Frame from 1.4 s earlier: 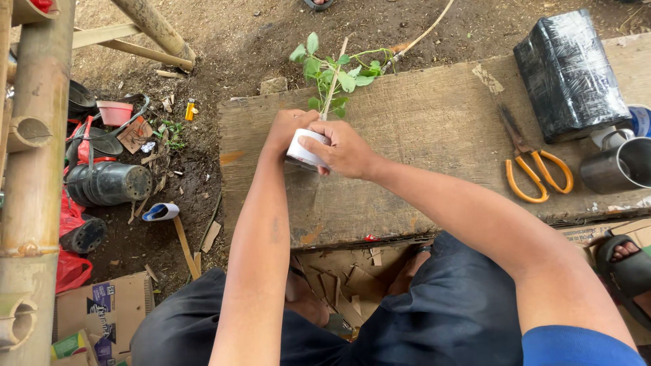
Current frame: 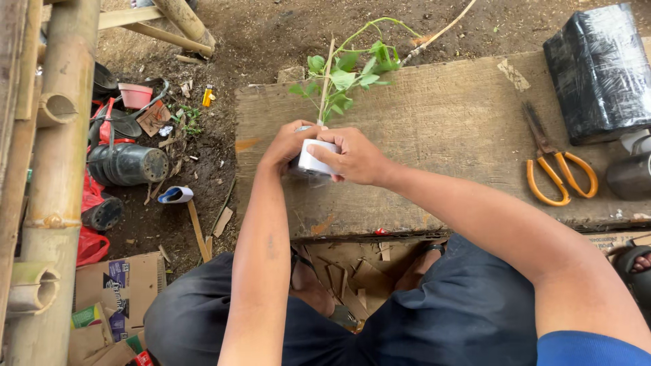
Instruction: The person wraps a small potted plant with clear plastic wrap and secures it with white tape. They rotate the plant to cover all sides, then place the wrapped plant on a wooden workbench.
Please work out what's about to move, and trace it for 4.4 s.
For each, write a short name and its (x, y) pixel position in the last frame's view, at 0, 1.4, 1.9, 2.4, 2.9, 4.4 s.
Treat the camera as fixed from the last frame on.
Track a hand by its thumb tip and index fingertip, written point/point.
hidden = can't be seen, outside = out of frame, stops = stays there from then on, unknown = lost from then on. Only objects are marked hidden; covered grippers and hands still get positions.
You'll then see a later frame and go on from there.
small leafy plant with plastic-wrapped pot: (316, 142) (289, 158) (286, 168) (298, 169) (304, 153) (288, 168)
white roll of tape: (318, 158) (296, 171) (308, 177) (326, 173) (316, 186) (337, 210)
left hand: (322, 129)/(322, 130) (308, 141)/(295, 155) (287, 144)/(291, 147) (299, 146)/(303, 144) (296, 126)/(283, 138) (338, 211)/(292, 181)
right hand: (310, 149)/(318, 161) (283, 176)/(284, 175) (298, 171)/(312, 180) (316, 173)/(330, 176) (310, 176)/(310, 185) (365, 212)/(339, 201)

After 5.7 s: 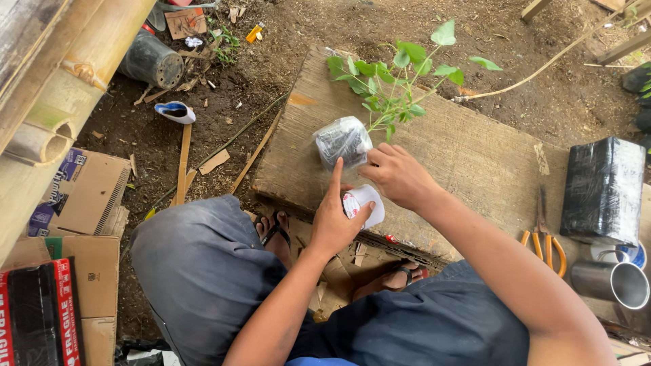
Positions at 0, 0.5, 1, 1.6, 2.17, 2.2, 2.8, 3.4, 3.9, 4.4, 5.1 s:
small leafy plant with plastic-wrapped pot: (343, 142) (343, 142) (335, 142) (346, 139) (346, 139) (346, 139) (346, 139) (357, 138) (380, 164) (373, 161) (365, 153)
white roll of tape: (363, 206) (369, 206) (366, 243) (358, 215) (367, 175) (369, 179) (366, 164) (365, 164) (398, 167) (391, 160) (381, 168)
left hand: (373, 207)/(337, 157) (378, 210)/(363, 181) (374, 246)/(377, 223) (360, 198)/(362, 189) (341, 120)/(340, 115) (339, 116)/(338, 110) (338, 102)/(333, 101) (330, 169)/(361, 123) (370, 186)/(369, 141) (368, 178)/(362, 136) (370, 186)/(390, 139)
right hand: (373, 181)/(363, 174) (381, 161)/(388, 138) (332, 175)/(316, 125) (378, 179)/(386, 165) (367, 178)/(372, 181) (367, 175)/(371, 183) (370, 153)/(362, 165) (367, 157)/(360, 166) (394, 160)/(394, 169) (389, 144)/(391, 154) (377, 158)/(386, 164)

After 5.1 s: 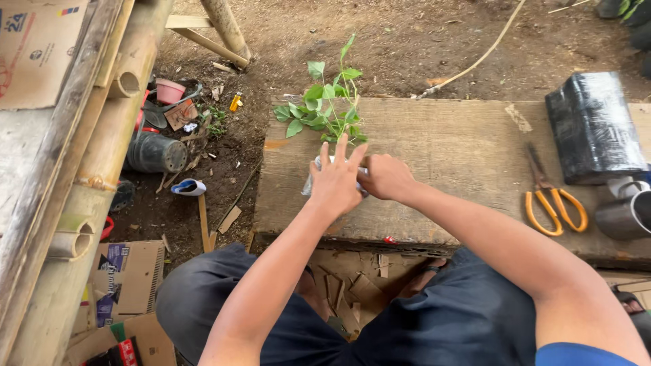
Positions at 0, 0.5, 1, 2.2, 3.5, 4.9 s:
small leafy plant with plastic-wrapped pot: (331, 171) (341, 159) (347, 158) (330, 155) (348, 163) (334, 171)
white roll of tape: (363, 178) (363, 168) (366, 161) (348, 160) (393, 153) (325, 159)
left hand: (357, 197)/(359, 150) (360, 184)/(347, 145) (364, 177)/(348, 144) (349, 178)/(334, 142) (360, 174)/(342, 148) (347, 175)/(340, 158)
right hand: (356, 170)/(368, 173) (357, 172)/(366, 172) (364, 154)/(374, 163) (341, 164)/(345, 159) (384, 152)/(393, 151) (312, 157)/(318, 159)

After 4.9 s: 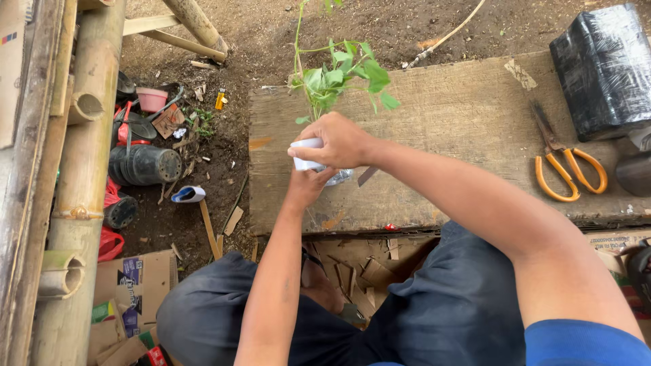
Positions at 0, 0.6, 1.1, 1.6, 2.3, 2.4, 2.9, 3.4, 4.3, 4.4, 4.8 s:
small leafy plant with plastic-wrapped pot: (323, 163) (333, 156) (302, 167) (274, 158) stops
white roll of tape: (308, 155) (372, 136) (329, 160) (303, 167) (324, 186) (325, 185) (329, 189) (329, 185) (330, 191) stops
thin gray cutter blade: (367, 176) (367, 176) (367, 176) (367, 176) (367, 176) (367, 176) (371, 169) (374, 164) hidden hidden hidden
left hand: (339, 164)/(330, 147) (344, 167)/(323, 138) (301, 130)/(270, 133) (281, 127)/(253, 123) (282, 119)/(257, 106) (277, 138)/(255, 125) (328, 183)/(283, 158) (326, 180)/(284, 159) (335, 185)/(287, 159) stops
right hand: (293, 155)/(302, 155) (360, 139)/(371, 138) (320, 155)/(329, 164) (296, 165)/(297, 163) (318, 173)/(318, 179) (319, 176)/(318, 180) (337, 168)/(336, 175) (389, 168)/(385, 157) (326, 157)/(309, 155) (327, 156)/(305, 159) (324, 159)/(302, 162)

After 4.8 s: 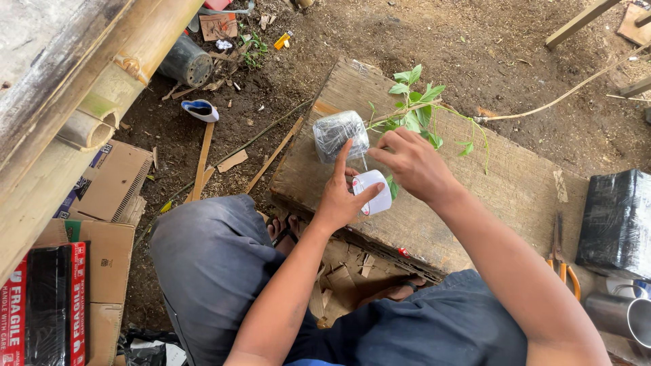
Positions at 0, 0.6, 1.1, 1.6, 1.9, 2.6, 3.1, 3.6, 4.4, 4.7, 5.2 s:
small leafy plant with plastic-wrapped pot: (341, 136) (341, 136) (342, 142) (339, 140) (337, 142) (346, 194) (338, 194) (341, 192) (334, 190) stops
white roll of tape: (371, 192) (371, 194) (362, 224) (365, 272) (349, 275) (358, 316) (363, 304) (355, 212) (370, 203) stops
left hand: (381, 189)/(348, 140) (381, 192)/(375, 172) (375, 223)/(378, 205) (375, 284)/(386, 265) (359, 289)/(368, 264) (369, 337)/(379, 316) (366, 323)/(406, 287) (352, 184)/(345, 160) (302, 160)/(300, 151) (301, 161)/(299, 153) (311, 167)/(286, 154)
right hand: (390, 162)/(370, 153) (412, 167)/(428, 162) (348, 163)/(340, 113) (358, 169)/(335, 110) (363, 162)/(332, 110) (376, 214)/(332, 164) (368, 206)/(321, 162) (359, 248)/(360, 210) (368, 199)/(365, 208) (365, 203)/(361, 211) (365, 200)/(360, 210)

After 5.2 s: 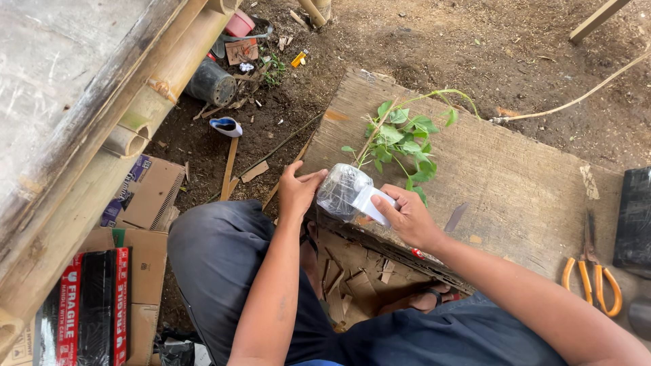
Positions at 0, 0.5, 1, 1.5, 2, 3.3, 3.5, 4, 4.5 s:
small leafy plant with plastic-wrapped pot: (344, 192) (349, 193) (347, 192) (350, 184) (357, 187) (354, 190) (343, 189) (353, 193) (344, 197)
white roll of tape: (375, 205) (367, 203) (373, 213) (362, 206) (376, 202) (380, 203) (364, 212) (355, 214) (377, 220)
left hand: (324, 171)/(302, 161) (354, 150)/(342, 156) (353, 145)/(341, 176) (369, 172)/(340, 148) (368, 169)/(359, 167) (344, 163)/(332, 162) (362, 174)/(327, 157) (356, 179)/(357, 174) (348, 175)/(352, 174)
right hand: (373, 199)/(370, 211) (366, 196)/(365, 203) (366, 203)/(364, 214) (357, 193)/(358, 208) (370, 201)/(372, 207) (371, 200)/(379, 206) (359, 217)/(363, 210) (364, 227)/(363, 218) (377, 224)/(383, 224)

